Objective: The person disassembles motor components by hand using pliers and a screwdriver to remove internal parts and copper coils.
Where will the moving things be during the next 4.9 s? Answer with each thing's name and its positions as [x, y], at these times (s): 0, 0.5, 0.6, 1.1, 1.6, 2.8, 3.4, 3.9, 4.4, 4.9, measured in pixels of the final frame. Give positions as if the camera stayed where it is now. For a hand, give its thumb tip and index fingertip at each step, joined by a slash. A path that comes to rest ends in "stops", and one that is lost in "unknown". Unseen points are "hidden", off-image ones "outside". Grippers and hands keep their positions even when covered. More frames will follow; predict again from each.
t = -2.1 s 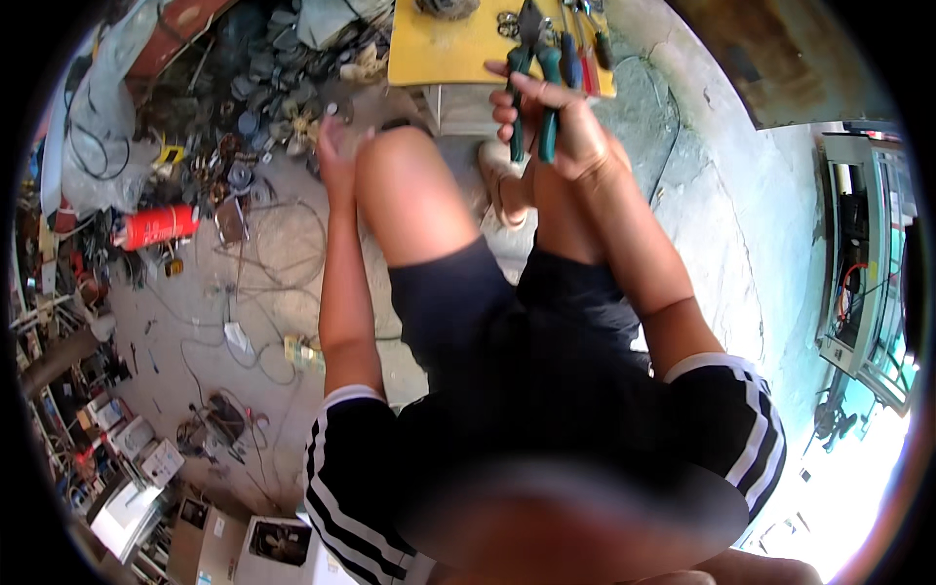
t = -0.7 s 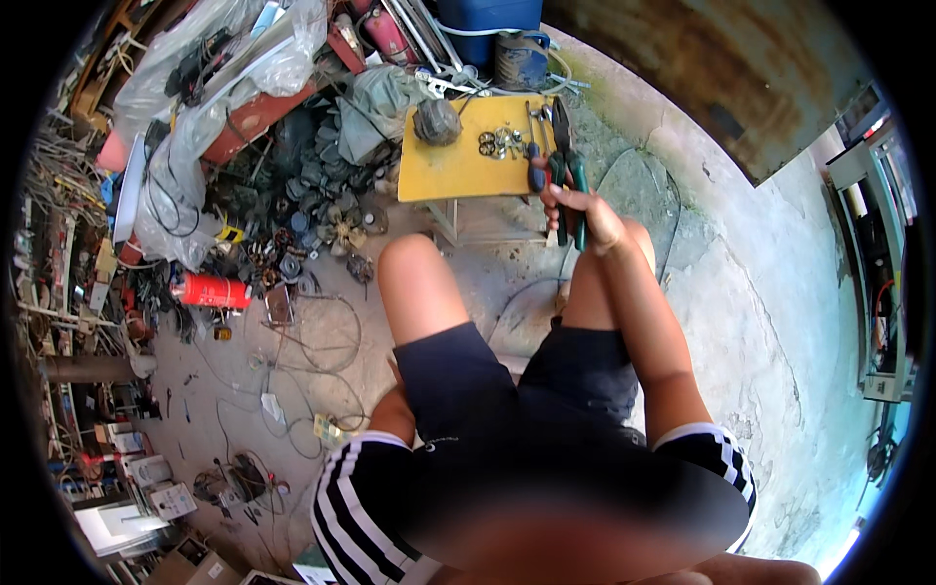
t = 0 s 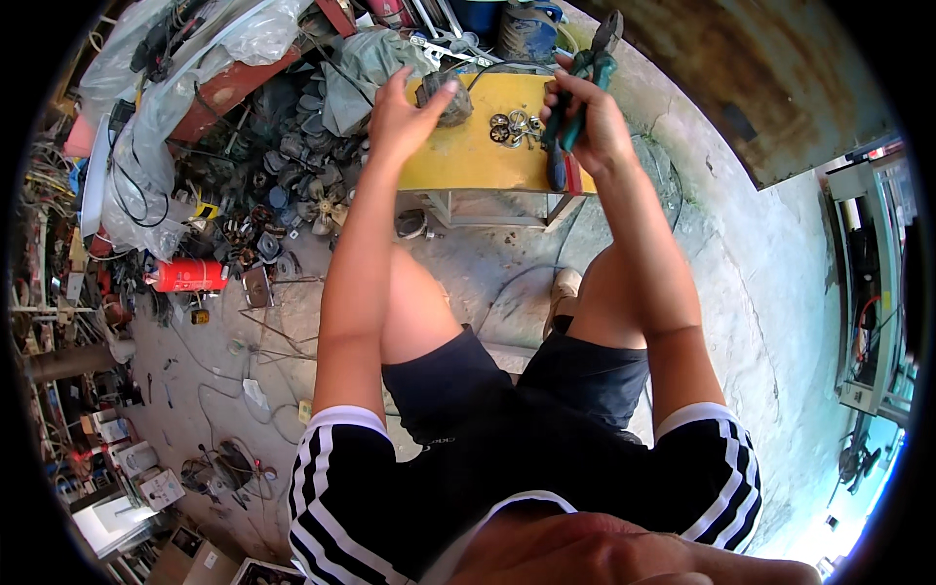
green-handled pliers: [588, 76] [533, 100] [531, 103] [510, 149] [510, 166] [510, 153] [511, 155] [515, 147] [512, 160] [521, 170]
motor housing half with rotor: [446, 102] [435, 104] [436, 110] [428, 124] [430, 131] [447, 118] [446, 116] [449, 105] [453, 123] [455, 128]
copper-coil stator with black cord: hidden hidden hidden [432, 127] [434, 134] [451, 123] [450, 122] [453, 110] [459, 128] [461, 132]
gray metal motor end cover: [449, 94] [447, 106] [448, 111] [446, 133] [445, 140] [460, 132] [458, 130] [459, 120] [465, 137] [469, 140]
left hand: [452, 87]/[406, 69] [444, 108]/[412, 85] [443, 115]/[412, 86] [439, 151]/[412, 110] [440, 164]/[410, 115] [451, 147]/[423, 101] [449, 146]/[428, 98] [449, 137]/[430, 87] [451, 154]/[433, 109] [455, 157]/[439, 110]
right hand: [559, 73]/[556, 60] [515, 92]/[503, 98] [512, 97]/[497, 107] [501, 174]/[493, 174] [504, 190]/[505, 195] [504, 175]/[504, 173] [499, 178]/[504, 181] [497, 166]/[502, 162] [497, 186]/[504, 189] [512, 186]/[511, 184]

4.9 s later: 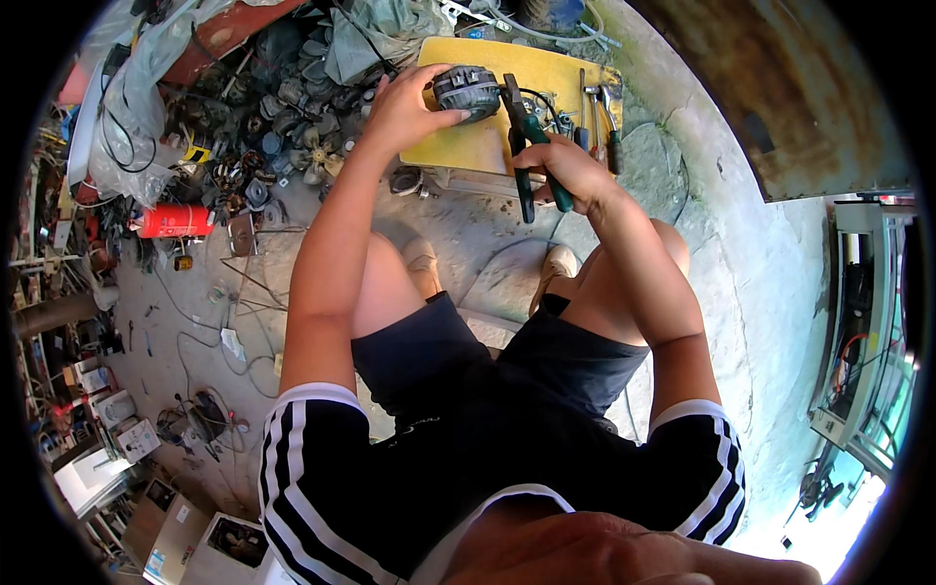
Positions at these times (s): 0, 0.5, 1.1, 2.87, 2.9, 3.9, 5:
green-handled pliers: [526, 139] [583, 131] [571, 87] [574, 95] stops
motor housing half with rotor: [461, 86] [453, 88] [457, 94] [448, 100] [448, 100] [446, 106] [431, 86]
copper-coil stator with black cord: [467, 92] [464, 88] [473, 94] [471, 100] [472, 100] [472, 108] [518, 82]
gray metal motor end cover: [474, 101] [478, 94] [483, 98] [485, 102] [486, 102] [485, 111] [535, 87]
left hand: [457, 117]/[446, 66] [464, 115]/[440, 69] [486, 123]/[447, 59] [446, 132]/[458, 69] [447, 132]/[458, 69] [449, 141]/[455, 75] [441, 114]/[425, 56]
right hand: [515, 154]/[514, 152] [596, 138]/[555, 130] [567, 105]/[576, 71] [478, 137]/[491, 77] [478, 137]/[490, 77] [480, 147]/[496, 81] [509, 116]/[535, 70]

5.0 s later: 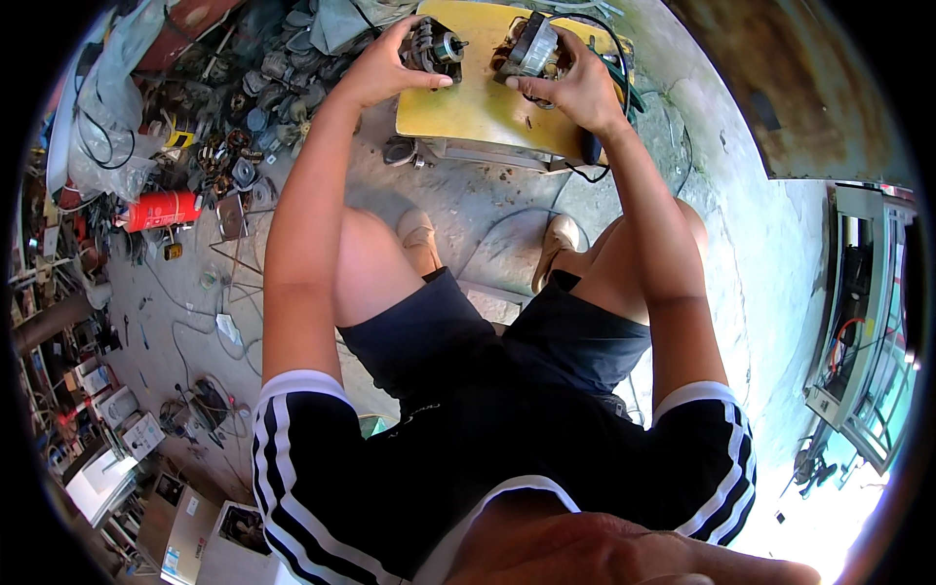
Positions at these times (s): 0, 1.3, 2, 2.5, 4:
motor housing half with rotor: [434, 50] [470, 51] stops
copper-coil stator with black cord: [526, 47] [565, 29] [567, 39] [551, 81] [519, 69]
gray metal motor end cover: [546, 53] hidden hidden hidden [509, 94]
left hand: [442, 80]/[424, 20] [465, 87]/[453, 12] [471, 102]/[458, 11] [534, 145]/[516, 44] [500, 73]/[504, 43]
right hand: [517, 83]/[545, 36] [568, 58]/[557, 32] [572, 80]/[560, 29] [555, 141]/[556, 56] [535, 85]/[532, 56]

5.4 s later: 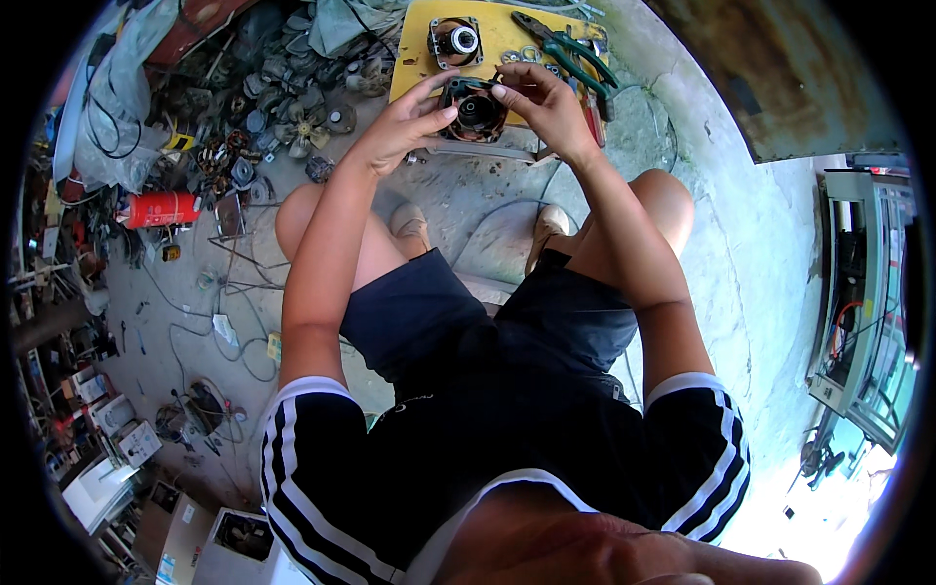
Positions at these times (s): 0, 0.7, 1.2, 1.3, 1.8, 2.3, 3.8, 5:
copper-coil stator with black cord: [472, 110] [477, 106] [477, 106] [477, 106] [478, 106] [472, 86] [474, 82] [490, 109]
left hand: [458, 107]/[457, 75] [471, 79]/[476, 73] [469, 68]/[474, 71] [469, 68]/[472, 72] [469, 67]/[471, 70] [439, 53]/[460, 55] [475, 119]/[443, 57] [442, 113]/[465, 66]
right hand: [491, 96]/[501, 74] [497, 82]/[492, 83] [497, 80]/[493, 83] [496, 81]/[493, 84] [494, 75]/[489, 82] [499, 71]/[497, 67] [485, 106]/[500, 61] [516, 130]/[509, 104]

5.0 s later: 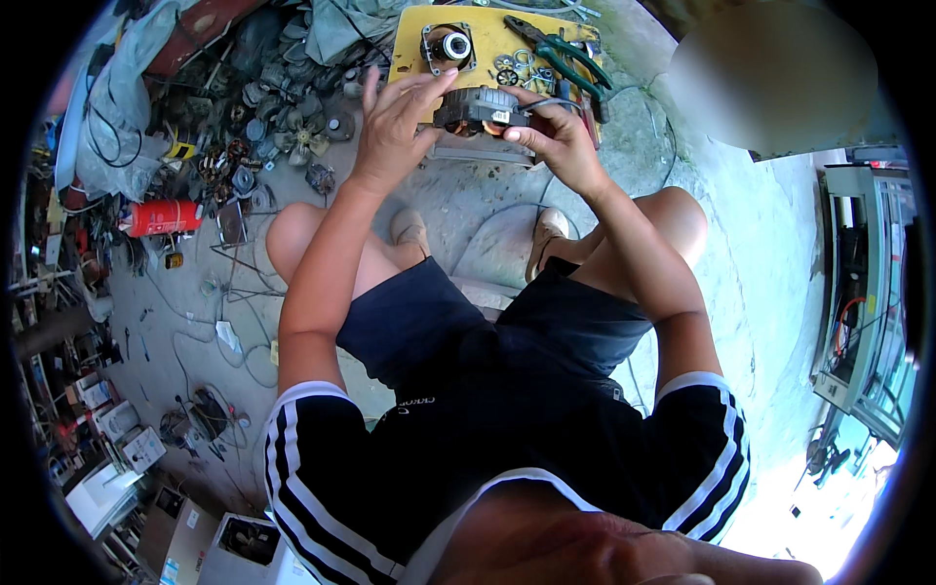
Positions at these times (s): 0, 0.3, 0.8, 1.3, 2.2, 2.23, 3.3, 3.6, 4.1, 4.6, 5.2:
copper-coil stator with black cord: [481, 116] [486, 103] [481, 87] [489, 98] [491, 105] [491, 105] [489, 143] [484, 152] [514, 144] [505, 134] [500, 107]
gray metal motor end cover: [477, 98] [484, 103] [451, 85] [470, 94] [471, 103] [472, 104] [404, 80] [409, 91] [424, 117] [416, 99] [409, 94]
left hand: [434, 121]/[454, 74] [462, 132]/[454, 64] [464, 91]/[479, 66] [484, 117]/[478, 79] [487, 138]/[487, 89] [487, 138]/[486, 88] [360, 75]/[409, 59] [367, 83]/[419, 71] [432, 145]/[421, 91] [386, 79]/[403, 89] [472, 111]/[468, 90]
right hand: [507, 136]/[500, 110] [531, 94]/[498, 107] [522, 85]/[504, 128] [490, 134]/[498, 92] [494, 148]/[498, 90] [493, 148]/[497, 90] [485, 175]/[484, 121] [485, 193]/[485, 128] [511, 181]/[516, 127] [496, 161]/[502, 114] [491, 128]/[504, 92]

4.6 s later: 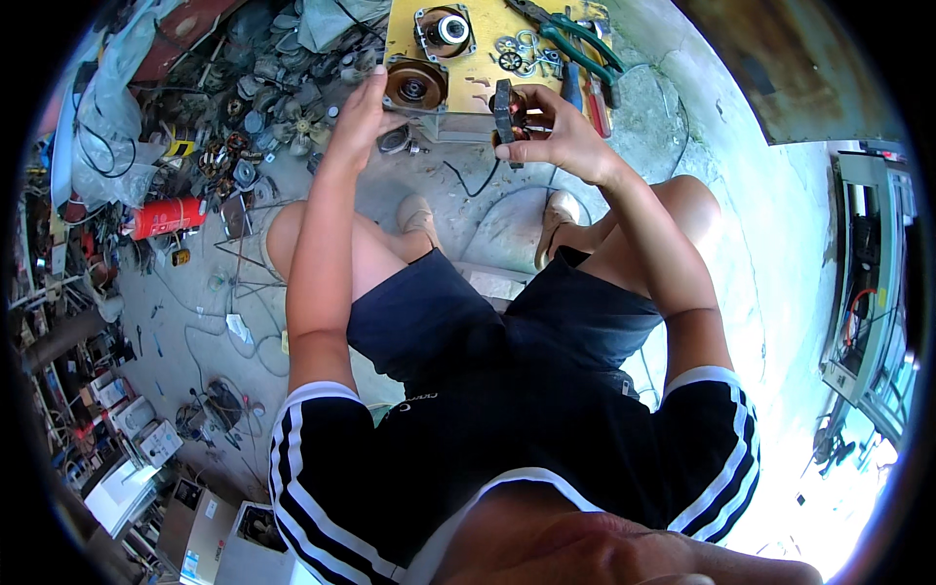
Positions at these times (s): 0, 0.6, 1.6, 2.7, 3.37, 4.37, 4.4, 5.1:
green-handled pliers: [565, 31] [565, 31] [550, 25] [554, 53] [509, 190] [479, 197] stops
copper-coil stator with black cord: [510, 121] [505, 94] [412, 79] [408, 87] [406, 103] [398, 100] [397, 100] [388, 106]
left hand: [381, 67]/[401, 74] [473, 100]/[469, 75] [349, 50]/[429, 45] [354, 47]/[440, 55] [367, 73]/[417, 68] [346, 66]/[419, 67] [347, 65]/[420, 68] [327, 114]/[389, 68]
right hand: [501, 152]/[507, 100] [494, 117]/[508, 76] [549, 45]/[585, 19] [535, 75]/[519, 67] [527, 222]/[489, 212] [486, 210]/[457, 226] [483, 213]/[457, 227] [494, 196]/[447, 212]

